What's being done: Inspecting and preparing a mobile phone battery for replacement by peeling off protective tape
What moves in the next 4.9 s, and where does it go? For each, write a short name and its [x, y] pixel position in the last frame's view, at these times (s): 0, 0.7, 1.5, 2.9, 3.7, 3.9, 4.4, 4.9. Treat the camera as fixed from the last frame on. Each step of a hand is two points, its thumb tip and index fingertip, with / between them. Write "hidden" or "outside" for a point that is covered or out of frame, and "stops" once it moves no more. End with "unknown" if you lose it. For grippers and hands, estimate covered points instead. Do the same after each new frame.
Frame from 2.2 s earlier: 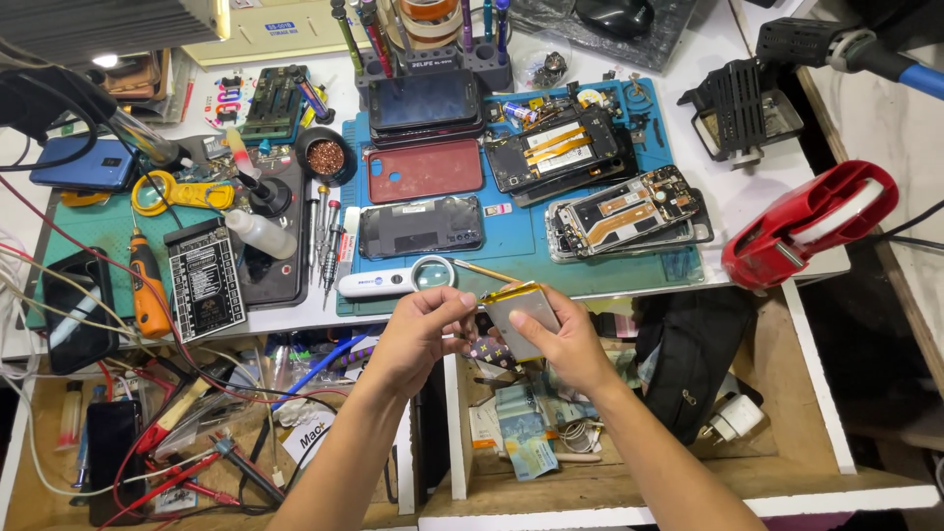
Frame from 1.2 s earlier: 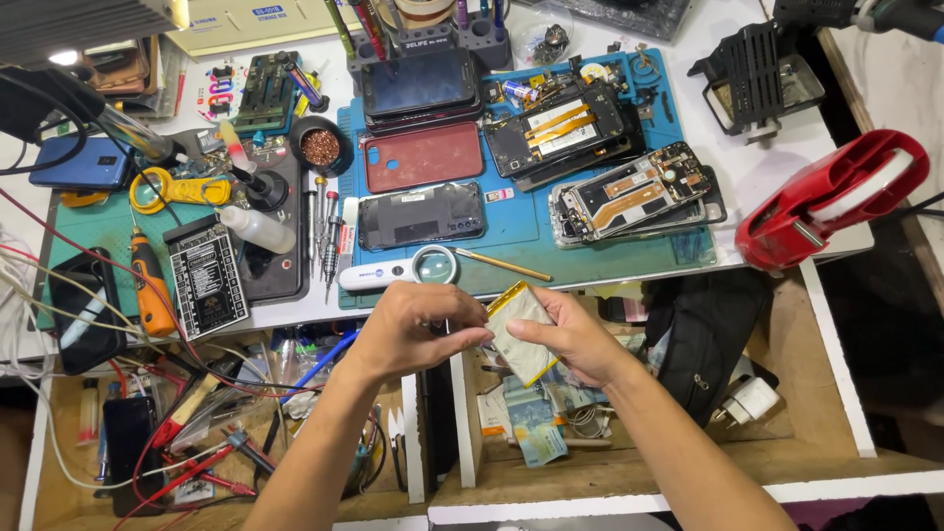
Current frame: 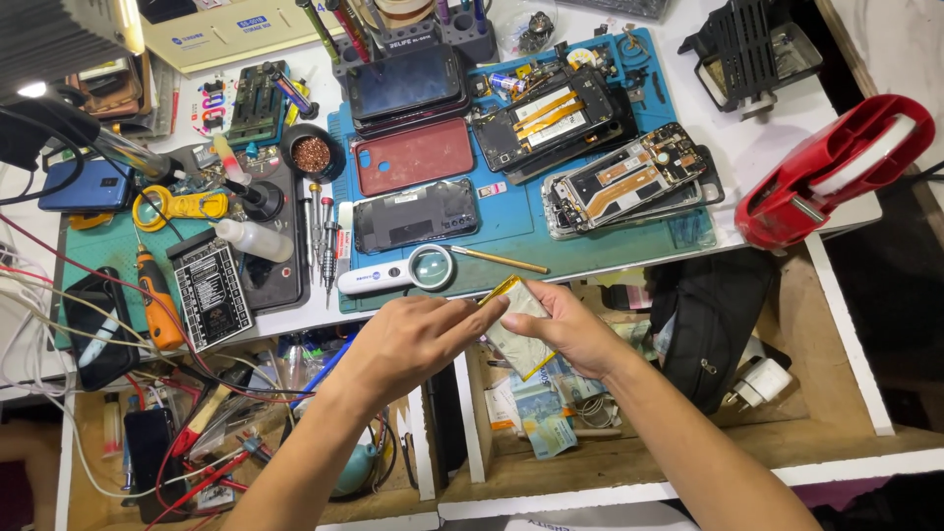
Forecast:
left hand: [468, 315]/[492, 308] [468, 296]/[469, 294] [475, 304]/[482, 301] [461, 304]/[462, 305] [470, 326]/[478, 312] [447, 330]/[474, 297] [455, 326]/[474, 317] [481, 319]/[479, 308]
right hand: [494, 316]/[487, 297] [494, 314]/[490, 297] [491, 319]/[492, 311] [492, 324]/[492, 313] [491, 316]/[499, 320] [488, 316]/[495, 318] [496, 307]/[499, 309] [493, 314]/[500, 318]

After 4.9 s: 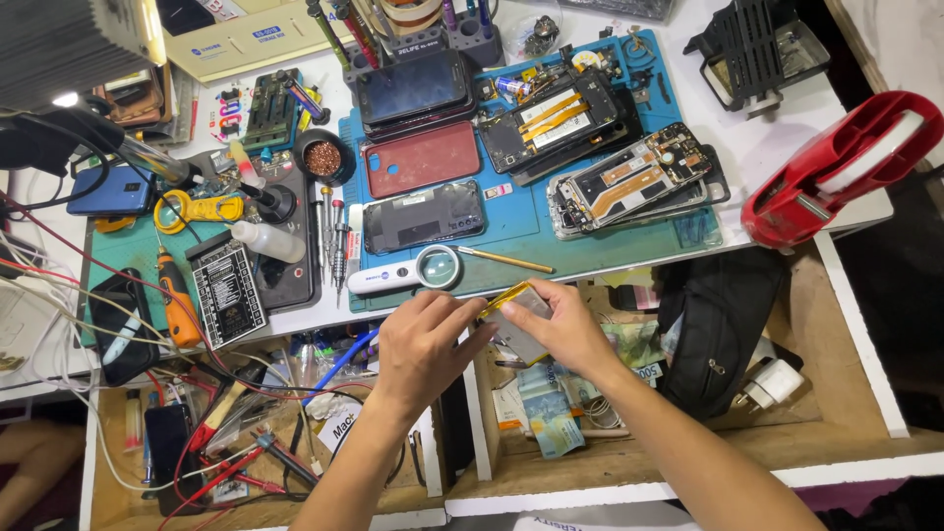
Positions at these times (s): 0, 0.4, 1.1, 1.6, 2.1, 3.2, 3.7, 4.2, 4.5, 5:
silver phone battery with yellow edges: [522, 323] [524, 324] [524, 330] [530, 321] [522, 326] [531, 319] [529, 323] [530, 320] [520, 319] [536, 277]
left hand: [486, 317]/[484, 306] [485, 303]/[485, 307] [485, 316]/[489, 306] [504, 300]/[505, 295] [492, 305]/[492, 305] [509, 298]/[509, 304] [507, 297]/[508, 297] [508, 294]/[507, 297] [494, 282]/[494, 284] [550, 333]/[526, 281]
right hand: [498, 312]/[505, 316] [496, 306]/[504, 315] [511, 312]/[504, 299] [517, 302]/[510, 286] [500, 314]/[509, 325] [512, 309]/[531, 325] [505, 313]/[512, 308] [510, 317]/[526, 297] [503, 313]/[508, 299] [541, 283]/[536, 256]

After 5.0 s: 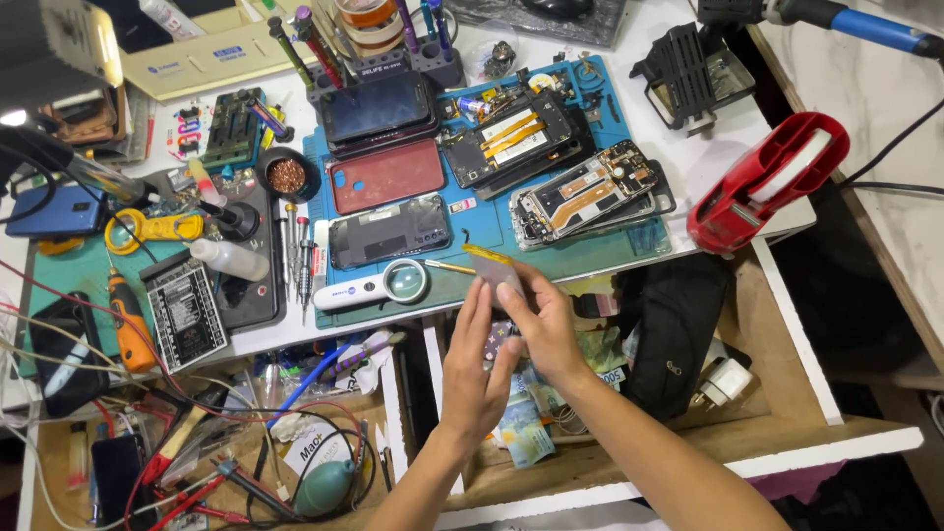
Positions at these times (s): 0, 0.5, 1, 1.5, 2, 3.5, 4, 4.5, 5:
left hand: [512, 338]/[487, 288] [479, 288]/[488, 263] [476, 284]/[470, 269] [473, 279]/[472, 272] [474, 281]/[477, 281] [454, 275]/[456, 270] [456, 276]/[470, 264] [465, 279]/[470, 270] [451, 275]/[449, 267]
right hand: [502, 290]/[497, 264] [497, 300]/[509, 249] [491, 280]/[476, 294] [489, 282]/[478, 304] [483, 287]/[475, 308] [497, 288]/[487, 299] [502, 286]/[489, 295] [500, 285]/[490, 297] [504, 283]/[490, 288]

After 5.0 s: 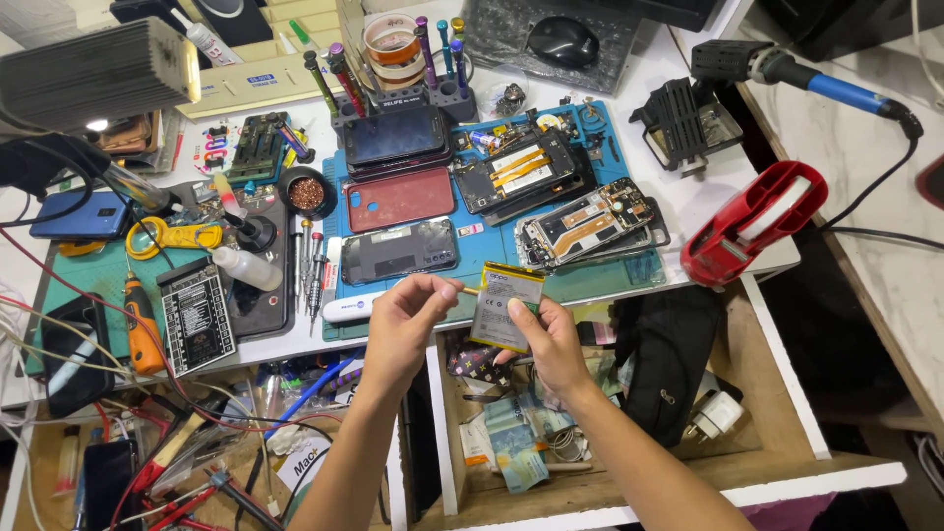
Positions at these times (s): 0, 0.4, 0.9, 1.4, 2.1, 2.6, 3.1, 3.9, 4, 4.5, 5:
silver phone battery with yellow edges: [507, 307] [500, 311] [503, 311] [499, 322] [504, 337] [495, 336] [485, 346] [478, 347] [480, 343] [502, 311] [494, 310]
left hand: [459, 288]/[457, 282] [486, 299]/[483, 282] [481, 298]/[478, 290] [438, 283]/[437, 284] [412, 322]/[410, 320] [432, 308]/[432, 282] [465, 317]/[466, 318] [459, 331]/[463, 331] [458, 332]/[463, 325] [449, 330]/[453, 320] [468, 323]/[471, 314]
right hand: [509, 298]/[495, 303] [498, 307]/[487, 310] [500, 306]/[490, 311] [502, 309]/[496, 318] [509, 328]/[500, 331] [495, 327]/[492, 344] [485, 344]/[503, 366] [480, 349]/[477, 363] [482, 343]/[474, 346] [512, 314]/[489, 299] [518, 321]/[484, 299]

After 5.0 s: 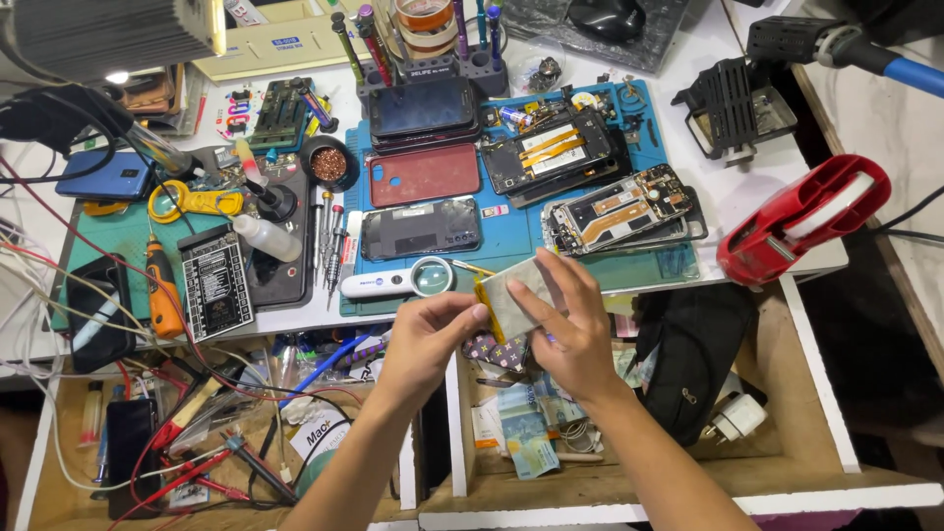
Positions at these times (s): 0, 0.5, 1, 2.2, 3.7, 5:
silver phone battery with yellow edges: [518, 298] [501, 343] [509, 323] [515, 312] [529, 324] [528, 330]
left hand: [490, 309]/[493, 301] [468, 325]/[480, 316] [451, 282]/[454, 265] [458, 292]/[463, 296] [496, 298]/[499, 298] [508, 303]/[507, 301]
right hand: [542, 310]/[509, 286] [499, 333]/[493, 334] [518, 303]/[517, 317] [524, 294]/[522, 310] [505, 307]/[520, 313] [519, 306]/[527, 322]

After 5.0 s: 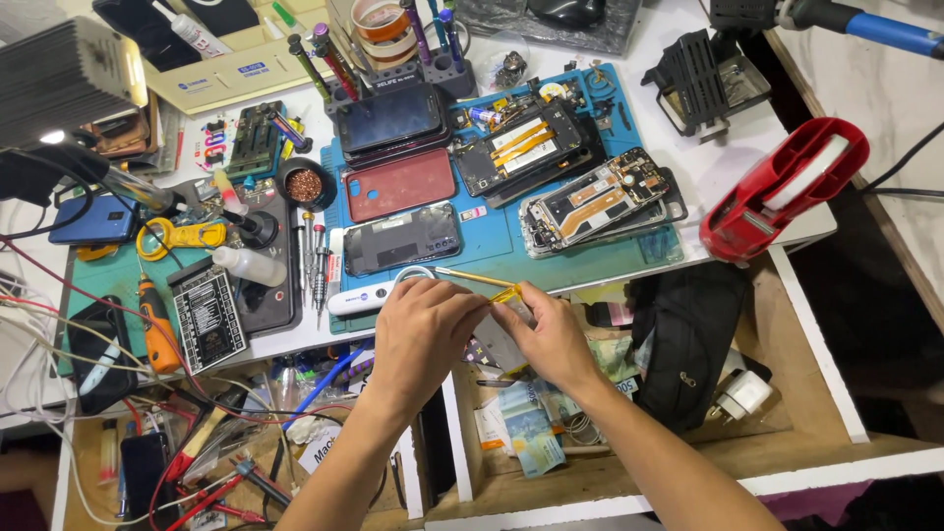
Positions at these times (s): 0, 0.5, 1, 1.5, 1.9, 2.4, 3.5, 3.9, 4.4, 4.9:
silver phone battery with yellow edges: [509, 330] [503, 333] [500, 333] [505, 329] [503, 334] [494, 343] [498, 340] [499, 340] [490, 346] [495, 350]
left hand: [484, 306]/[483, 304] [477, 306]/[477, 308] [475, 314]/[480, 305] [497, 311]/[492, 306] [484, 308]/[482, 313] [481, 313]/[485, 313] [480, 329]/[479, 320] [480, 322]/[480, 321] [458, 298]/[462, 297] [469, 299]/[473, 287]
right hand: [498, 307]/[510, 321] [490, 317]/[503, 322] [481, 326]/[497, 332] [488, 321]/[512, 329] [481, 327]/[504, 333] [480, 335]/[500, 340] [470, 341]/[492, 340] [470, 339]/[493, 341] [471, 343]/[497, 349] [483, 327]/[505, 349]

